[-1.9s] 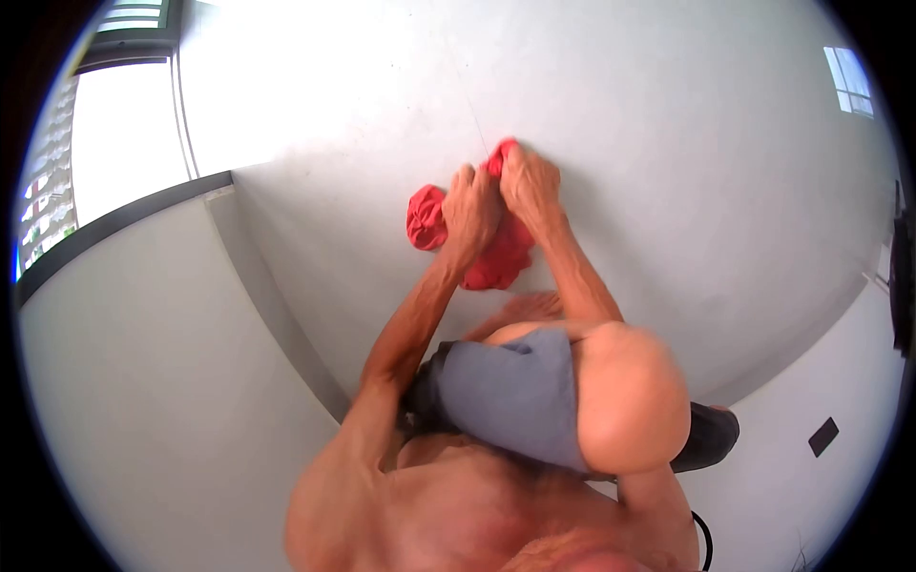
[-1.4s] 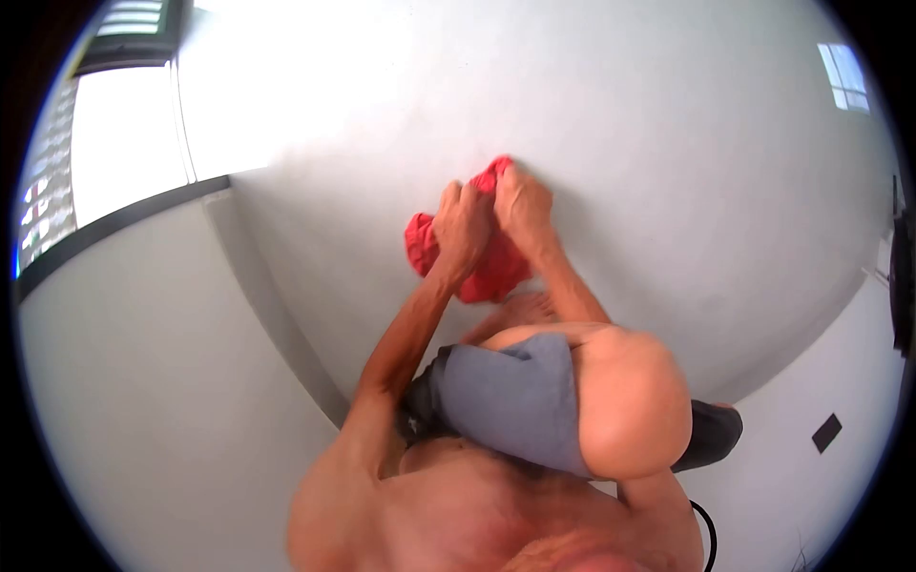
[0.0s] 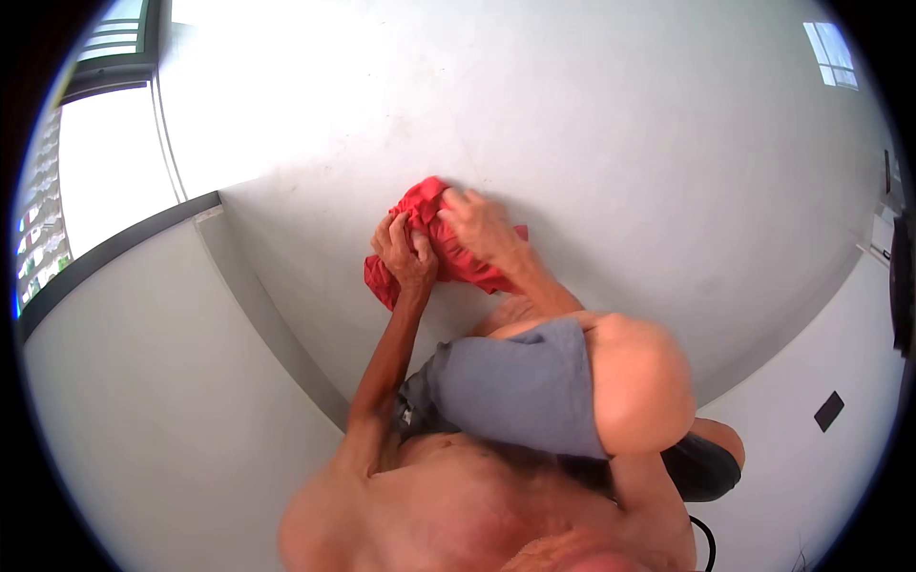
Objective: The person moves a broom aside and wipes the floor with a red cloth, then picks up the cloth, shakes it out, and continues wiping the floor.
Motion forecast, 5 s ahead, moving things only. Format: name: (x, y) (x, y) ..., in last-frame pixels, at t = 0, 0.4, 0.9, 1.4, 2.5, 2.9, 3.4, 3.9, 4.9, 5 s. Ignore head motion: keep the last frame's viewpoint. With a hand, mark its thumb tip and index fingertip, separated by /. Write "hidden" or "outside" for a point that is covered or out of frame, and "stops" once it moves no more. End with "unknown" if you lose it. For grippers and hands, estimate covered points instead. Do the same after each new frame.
left hand: (419, 229)/(405, 213) (430, 213)/(412, 202) stops
right hand: (443, 213)/(451, 208) (504, 202)/(501, 195) (508, 176)/(502, 172) (503, 190)/(503, 190) (494, 176)/(507, 177) (496, 181)/(503, 183) (501, 168)/(513, 173) (500, 171)/(516, 179) (498, 184)/(512, 195) (497, 183)/(509, 195)

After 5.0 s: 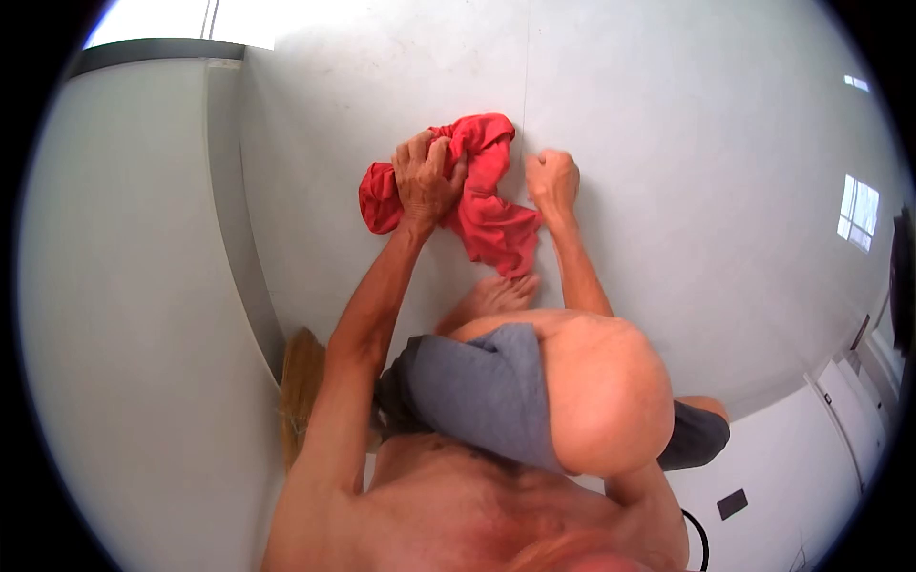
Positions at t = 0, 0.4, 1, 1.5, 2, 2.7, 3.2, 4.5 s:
red cloth: (468, 193) (468, 193) (468, 193) (468, 193) (469, 193) (468, 193) (468, 193) (466, 225)
left hand: (463, 155)/(450, 138) (462, 156)/(450, 139) (462, 156)/(450, 141) (461, 154)/(449, 139) (461, 155)/(448, 138) (462, 156)/(449, 140) (462, 156)/(449, 139) (491, 177)/(477, 172)
right hand: (537, 159)/(542, 175) (540, 169)/(536, 185) (532, 161)/(536, 175) (536, 155)/(543, 171) (531, 147)/(541, 157) (538, 151)/(549, 162) (540, 151)/(550, 162) (498, 172)/(499, 173)

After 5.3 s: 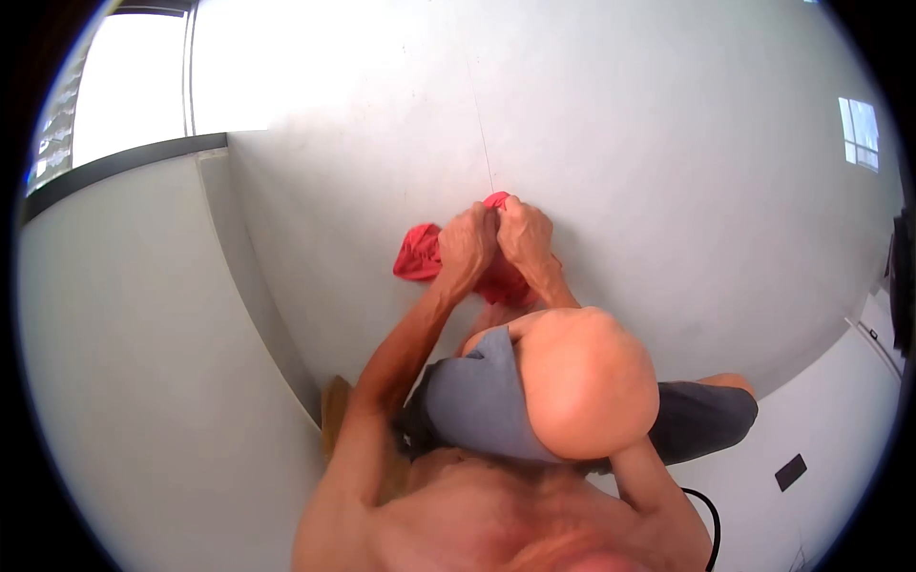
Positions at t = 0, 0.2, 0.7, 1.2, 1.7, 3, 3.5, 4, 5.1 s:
red cloth: (490, 257) (489, 239) (467, 225) (450, 212) (340, 306) (335, 148) (538, 130) (641, 207) (667, 251)
left hand: (494, 211)/(479, 219) (482, 164)/(472, 174) (463, 155)/(454, 165) (498, 226)/(489, 197) (324, 295)/(308, 291) (339, 120)/(335, 117) (542, 118)/(537, 103) (645, 240)/(665, 226) (652, 280)/(681, 280)
right hand: (503, 208)/(500, 207) (494, 156)/(499, 161) (469, 147)/(477, 150) (516, 177)/(523, 187) (513, 161)/(526, 171) (532, 165)/(538, 173) (617, 215)/(615, 213) (721, 321)/(727, 323) (641, 280)/(661, 279)

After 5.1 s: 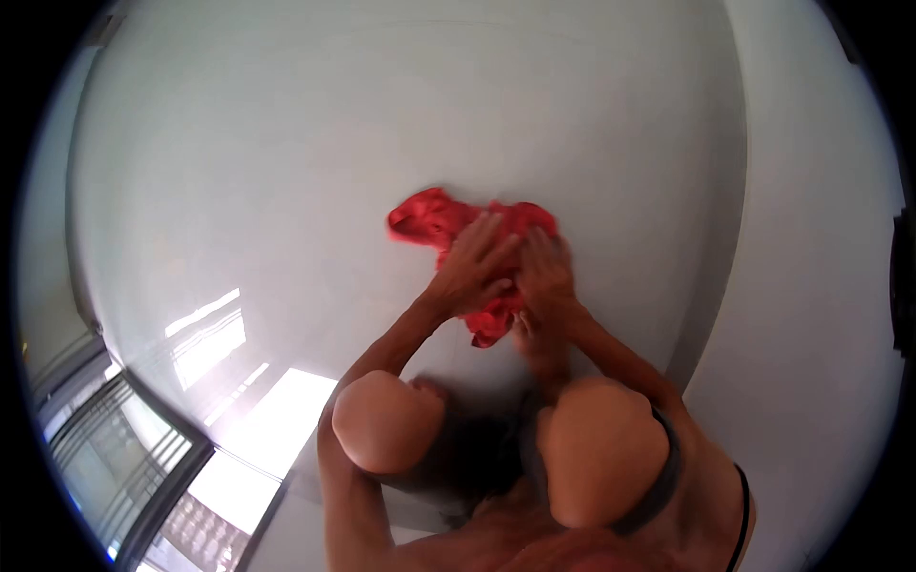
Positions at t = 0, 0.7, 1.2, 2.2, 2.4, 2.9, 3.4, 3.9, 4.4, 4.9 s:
red cloth: (479, 240) (509, 223) (651, 209) (496, 221) (595, 215) (394, 260) (455, 237) (448, 223) (371, 343) (389, 371)
left hand: (508, 280)/(516, 237) (516, 282)/(513, 235) (648, 241)/(663, 212) (517, 255)/(501, 237) (616, 241)/(611, 218) (404, 288)/(390, 276) (472, 266)/(454, 246) (463, 251)/(449, 231) (366, 367)/(360, 358) (382, 334)/(352, 343)
right hand: (518, 272)/(524, 243) (515, 262)/(520, 231) (644, 222)/(674, 204) (519, 256)/(513, 227) (603, 223)/(611, 194) (412, 290)/(397, 266) (479, 263)/(465, 242) (466, 238)/(460, 211) (377, 369)/(359, 355) (421, 259)/(432, 259)

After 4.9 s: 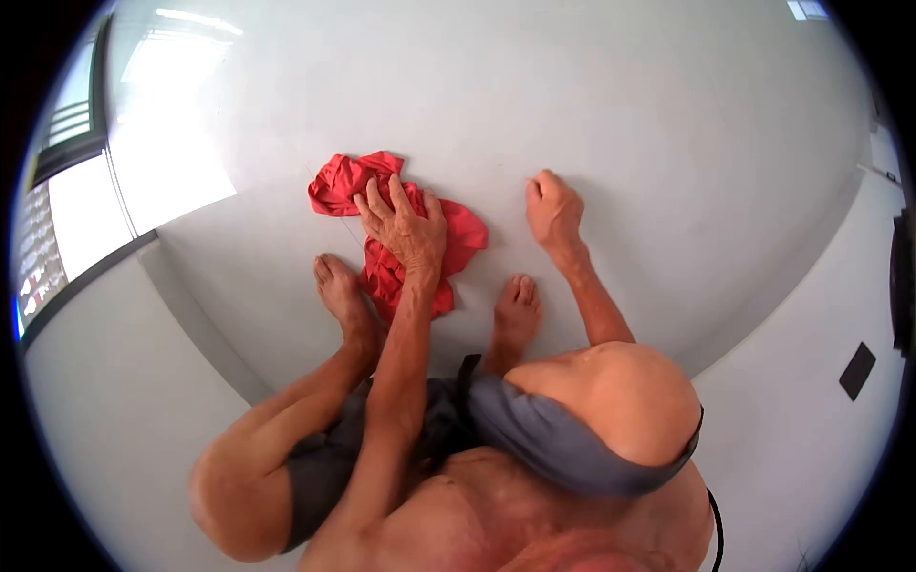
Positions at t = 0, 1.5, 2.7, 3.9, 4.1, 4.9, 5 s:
red cloth: (398, 229) (380, 242) stops
left hand: (427, 194)/(394, 174) (413, 204)/(386, 183) stops
right hand: (531, 183)/(539, 192) (487, 190)/(495, 194) (482, 187)/(496, 194) (487, 189)/(502, 197) stops

